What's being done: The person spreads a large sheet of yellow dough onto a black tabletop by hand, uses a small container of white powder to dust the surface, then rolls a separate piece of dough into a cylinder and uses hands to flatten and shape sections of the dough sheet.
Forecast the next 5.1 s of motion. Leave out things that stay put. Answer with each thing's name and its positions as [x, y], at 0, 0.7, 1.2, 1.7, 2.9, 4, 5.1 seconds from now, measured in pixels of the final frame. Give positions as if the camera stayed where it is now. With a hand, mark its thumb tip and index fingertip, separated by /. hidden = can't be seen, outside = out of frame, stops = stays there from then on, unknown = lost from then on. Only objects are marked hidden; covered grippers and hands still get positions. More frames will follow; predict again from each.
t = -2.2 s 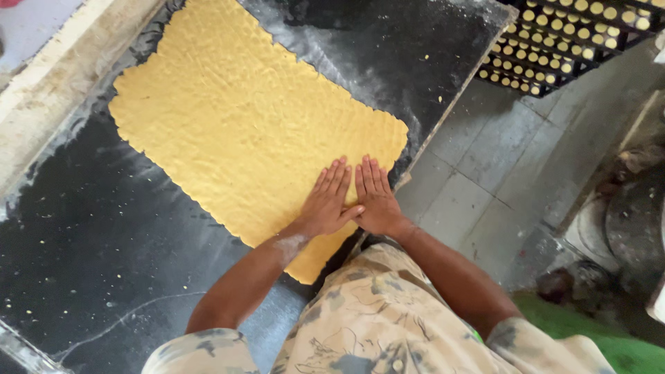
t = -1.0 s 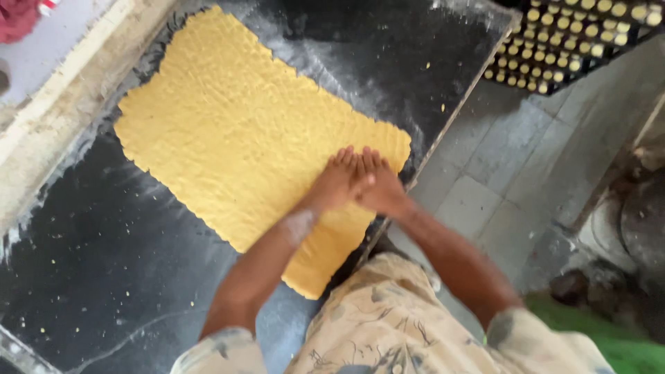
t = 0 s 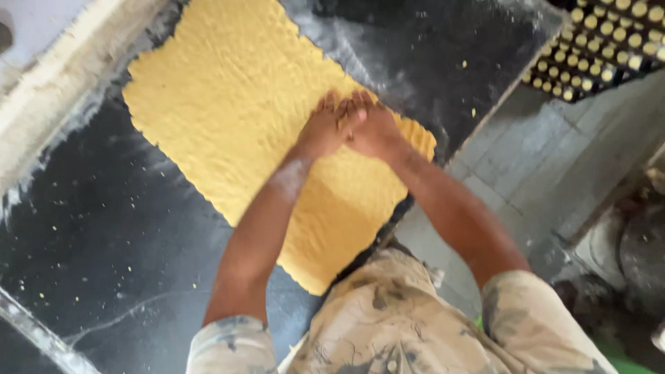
left hand: [361, 120]/[345, 104] [345, 106]/[314, 75] [314, 59]/[305, 59] [294, 24]/[288, 37] outside [331, 97]/[323, 55] [399, 93]/[359, 61]
right hand: [348, 134]/[345, 108] [323, 108]/[318, 72] [304, 70]/[306, 65] [299, 42]/[302, 23] [269, 5]/outside [329, 103]/[332, 60] [430, 88]/[421, 69]

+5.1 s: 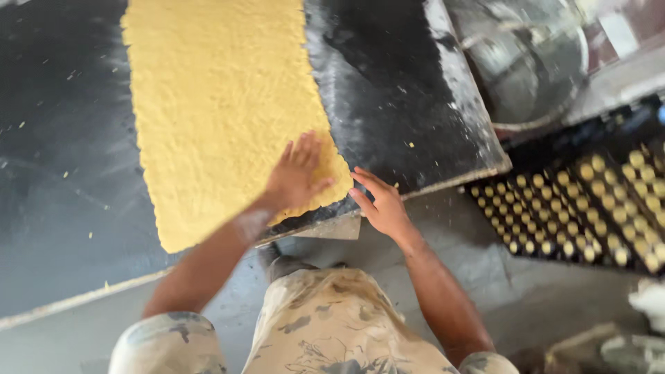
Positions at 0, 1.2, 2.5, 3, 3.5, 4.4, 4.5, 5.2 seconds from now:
left hand: [332, 182]/[316, 139] [310, 221]/[305, 199] [321, 205]/[319, 189] [338, 199]/[337, 183] [338, 194]/[337, 179] [304, 238]/[299, 228] [300, 238]/[295, 228] [246, 163]/[220, 165]
right hand: [352, 192]/[354, 175] [294, 179]/[262, 154] [317, 173]/[286, 141] [325, 147]/[294, 118] [347, 162]/[316, 139] [304, 183]/[268, 148] [296, 179]/[264, 153] [305, 171]/[279, 155]

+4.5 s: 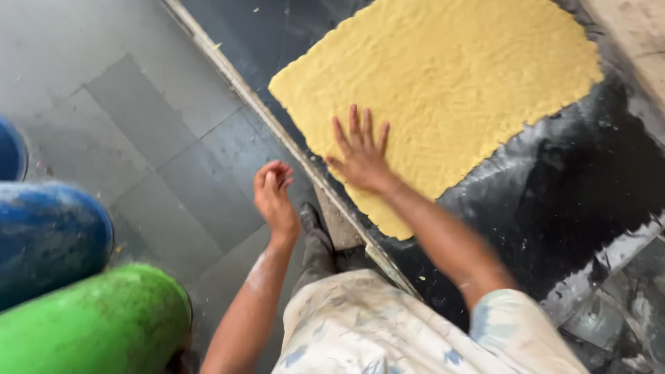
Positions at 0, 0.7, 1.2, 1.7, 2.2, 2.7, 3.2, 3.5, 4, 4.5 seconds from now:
left hand: [268, 172]/[275, 163] [317, 88]/[304, 62] [387, 154]/[386, 107] [481, 69]/[478, 16] [490, 56]/outside [513, 51]/outside [503, 53]/outside [485, 75]/[503, 21] [441, 54]/[455, 20] [451, 125]/[452, 76]
right hand: [323, 144]/[335, 102] [334, 150]/[339, 118] [469, 29]/outside outside outside outside [553, 23]/[586, 4] [510, 38]/[546, 22] [442, 83]/[476, 62] [480, 30]/[523, 5]

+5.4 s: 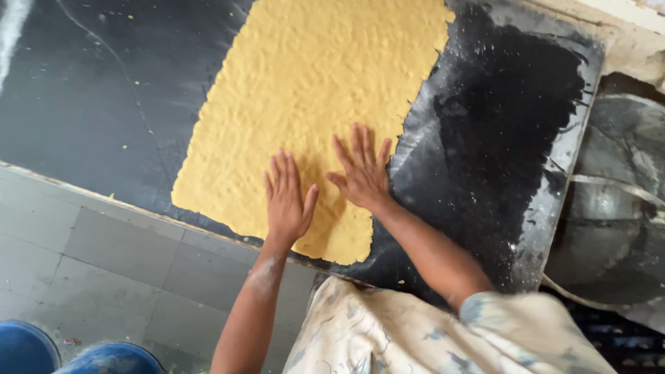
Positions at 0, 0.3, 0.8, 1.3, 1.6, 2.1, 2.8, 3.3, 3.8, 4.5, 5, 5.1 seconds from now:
left hand: [317, 187]/[288, 155] [298, 193]/[279, 161] [349, 220]/[313, 183] [292, 211]/[270, 187] [261, 230]/[255, 211] [218, 243]/[216, 223] [139, 299]/[118, 290] outside outside outside [311, 353]/[325, 345] [304, 312]/[317, 301]
right hand: [330, 167]/[344, 127] [320, 201]/[326, 162] [305, 137]/[315, 97] [301, 172]/[306, 133] [309, 173]/[311, 140] [287, 159]/[299, 119] [128, 266]/[107, 256] [31, 357]/[27, 361] outside outside outside [317, 363]/[326, 354]

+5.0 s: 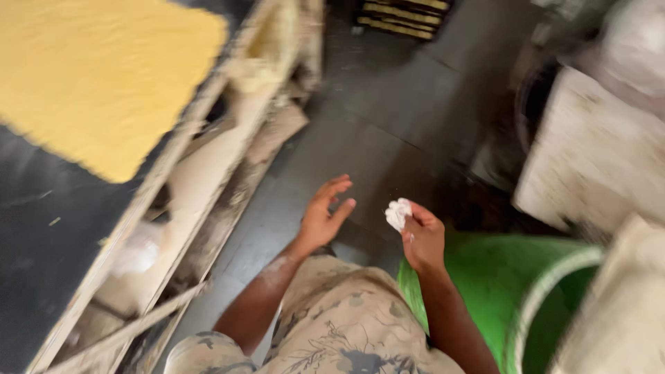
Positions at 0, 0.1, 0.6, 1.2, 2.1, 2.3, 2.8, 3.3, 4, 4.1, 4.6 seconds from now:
left hand: [352, 202]/[350, 184] [305, 198]/[298, 179] [263, 154]/[240, 139] [256, 6]/outside outside outside [275, 31]/[251, 30] [282, 71]/[228, 70] [157, 312]/[130, 333] [149, 322]/[125, 343] outside
right hand: [403, 212]/[401, 199] [374, 200]/[370, 188] [316, 137]/[306, 130] outside outside outside outside [235, 54]/[218, 84] [170, 243]/[157, 251] [161, 261]/[147, 270] outside

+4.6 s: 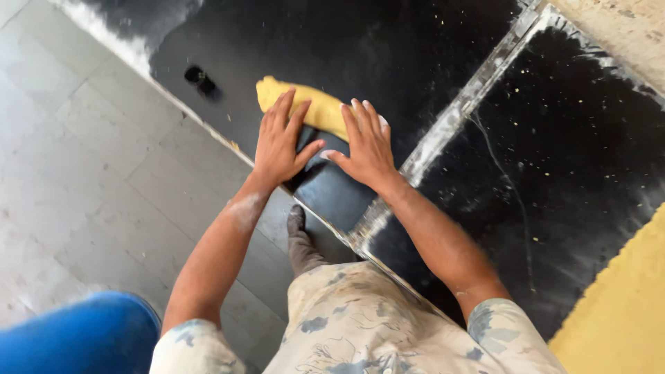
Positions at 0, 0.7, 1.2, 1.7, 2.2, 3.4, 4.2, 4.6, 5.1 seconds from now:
yellow dough log: [320, 110] [269, 41] [260, 65] [287, 80] [272, 81] [324, 59] [297, 69] [260, 90] [265, 106]
left hand: [325, 143]/[308, 100] [300, 94]/[301, 55] [266, 70]/[273, 67] [305, 122]/[316, 92] [295, 128]/[301, 94] [359, 80]/[363, 50] [290, 70]/[302, 50] [253, 88]/[259, 59] [260, 136]/[277, 98]
right hand: [327, 155]/[343, 108] [287, 90]/[302, 53] [312, 106]/[322, 95] [292, 121]/[316, 95] [282, 122]/[304, 102] [332, 86]/[363, 56] [336, 112]/[353, 96] [321, 132]/[341, 117] [300, 162]/[325, 124]

